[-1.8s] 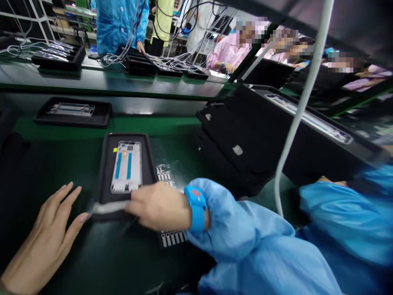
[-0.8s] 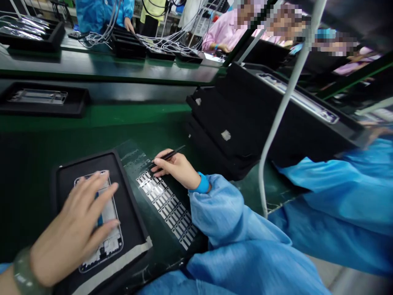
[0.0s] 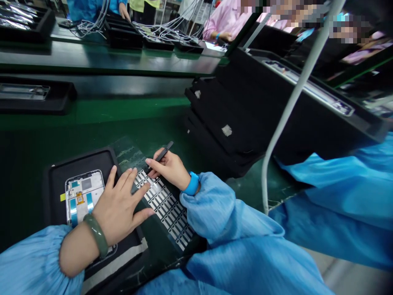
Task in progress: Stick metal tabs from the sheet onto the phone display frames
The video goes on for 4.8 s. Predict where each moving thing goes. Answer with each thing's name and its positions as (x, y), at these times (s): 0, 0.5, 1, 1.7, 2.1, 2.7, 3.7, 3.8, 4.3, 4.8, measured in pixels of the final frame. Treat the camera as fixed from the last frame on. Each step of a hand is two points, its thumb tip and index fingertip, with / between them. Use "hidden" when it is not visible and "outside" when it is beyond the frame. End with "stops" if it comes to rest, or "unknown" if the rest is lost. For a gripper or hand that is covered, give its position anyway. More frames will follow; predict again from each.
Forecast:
black tape-edged tray with phone display frame: (95, 215) (95, 215) (95, 215) (95, 215) (95, 215) (95, 215) (103, 216) (102, 217) (105, 209) (103, 216)
black tweezers: (159, 158) (159, 157) (161, 158) (173, 155) (170, 158) (172, 153) (133, 154) (127, 153) (114, 146) (95, 160)
clear sheet of metal tabs: (163, 206) (163, 205) (163, 204) (165, 205) (165, 205) (161, 200) (124, 163) stops
small metal tab: hidden hidden hidden hidden hidden (151, 171) (105, 175) (100, 172) (90, 167) (79, 179)
right hand: (143, 162)/(153, 160) (146, 160)/(154, 159) (146, 160)/(154, 160) (162, 151)/(167, 154) (158, 157)/(164, 158) (163, 148)/(164, 150) (113, 159)/(119, 151) (107, 159)/(113, 151) (91, 151)/(101, 149) (74, 167)/(87, 165)

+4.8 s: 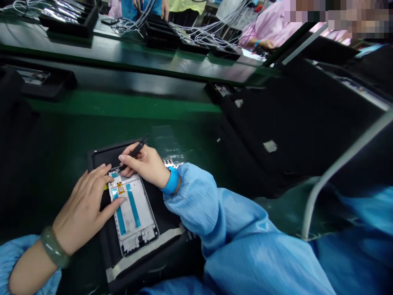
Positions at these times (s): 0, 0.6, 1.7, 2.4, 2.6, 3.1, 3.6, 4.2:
black tweezers: (132, 154) (131, 154) (130, 151) (127, 156) (128, 156) (125, 158) (120, 162) (126, 157)
left hand: (121, 199)/(115, 180) (121, 200)/(115, 179) (122, 194)/(118, 172) stops
right hand: (115, 157)/(122, 157) (114, 158)/(121, 157) (116, 157)/(117, 150) (115, 161)/(115, 156) (116, 160)/(115, 155) (116, 161)/(113, 157) (112, 165)/(107, 160) (115, 162)/(111, 157)

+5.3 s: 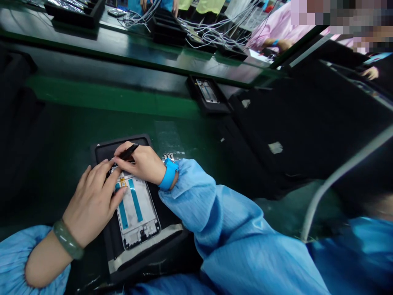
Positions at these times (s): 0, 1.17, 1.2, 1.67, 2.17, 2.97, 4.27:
black tape-edged tray with phone display frame: (135, 203) (135, 203) (135, 203) (135, 203) (137, 202) (80, 55) (80, 55)
black tray with phone display frame: (208, 93) (208, 93) (208, 93) (208, 93) (208, 93) (194, 88) (119, 208)
black tweezers: (125, 154) (125, 154) (128, 151) (160, 125) (140, 136) hidden (208, 147)
left hand: (125, 188)/(121, 168) (122, 187)/(120, 168) (122, 187)/(121, 167) (122, 186)/(123, 169) (118, 187)/(121, 167) (113, 191)/(112, 169) (127, 186)/(128, 156)
right hand: (114, 159)/(115, 155) (117, 157)/(116, 155) (118, 155)/(117, 153) (145, 124)/(140, 127) (136, 136)/(136, 132) (195, 103)/(199, 98) (200, 135)/(194, 147)

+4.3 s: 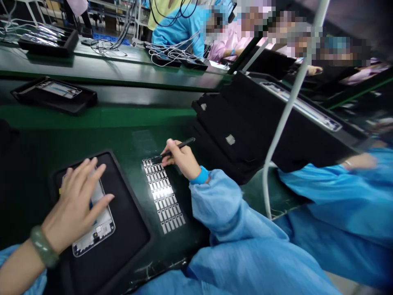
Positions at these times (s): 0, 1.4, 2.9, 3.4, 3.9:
black tweezers: (177, 147) (120, 160) (94, 160) (94, 162) (94, 155)
small metal tab: hidden (99, 181) (76, 178) stops
left hand: (108, 195)/(106, 166) (104, 189)/(102, 195) (87, 205)/(76, 186) (86, 206)/(80, 186) (87, 204)/(81, 185)
right hand: (168, 138)/(166, 150) (99, 173)/(101, 169) (76, 172)/(84, 166) (77, 172)/(82, 168) (74, 162)/(82, 158)

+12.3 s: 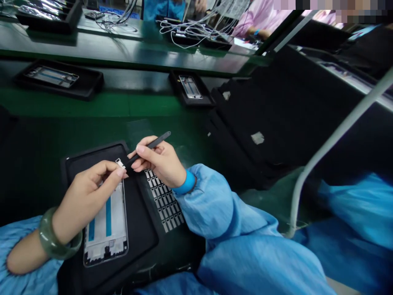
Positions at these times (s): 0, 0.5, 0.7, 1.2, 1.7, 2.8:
black tweezers: (147, 148) (124, 148) (117, 156) (113, 166) (113, 167) (104, 158)
small metal tab: (121, 166) (95, 166) (92, 171) (89, 179) (88, 179) (85, 179)
left hand: (125, 171)/(124, 174) (96, 202)/(96, 175) (99, 210)/(92, 186) (99, 212)/(88, 194) (99, 212)/(91, 187) (100, 210)/(95, 186)
right hand: (137, 147)/(138, 149) (106, 152)/(112, 152) (100, 158)/(108, 159) (90, 175)/(98, 174) (90, 174)/(98, 175) (87, 167)/(91, 161)

